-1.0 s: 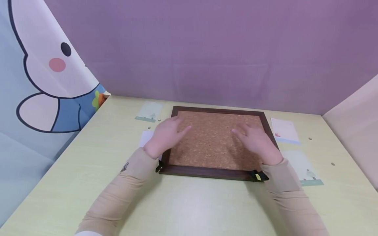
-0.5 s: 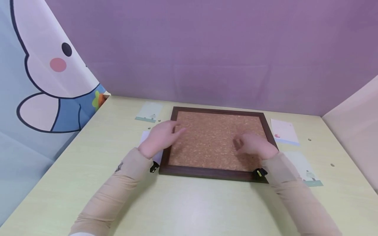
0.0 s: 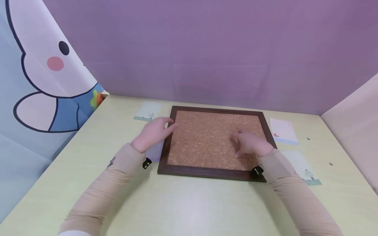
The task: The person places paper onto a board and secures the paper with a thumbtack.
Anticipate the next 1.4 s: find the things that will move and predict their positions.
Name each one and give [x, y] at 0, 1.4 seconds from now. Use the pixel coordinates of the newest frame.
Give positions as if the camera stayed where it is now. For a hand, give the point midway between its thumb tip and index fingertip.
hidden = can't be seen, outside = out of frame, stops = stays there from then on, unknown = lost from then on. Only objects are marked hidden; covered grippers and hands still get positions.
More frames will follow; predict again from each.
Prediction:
left hand: [174, 123] [146, 107]

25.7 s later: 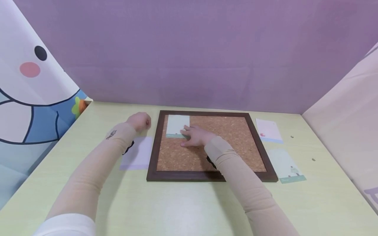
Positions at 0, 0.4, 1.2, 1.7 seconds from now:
small metal thumbtack: [148, 127] [150, 126] [161, 116] hidden
left hand: [145, 127] [146, 125] [160, 114] unknown

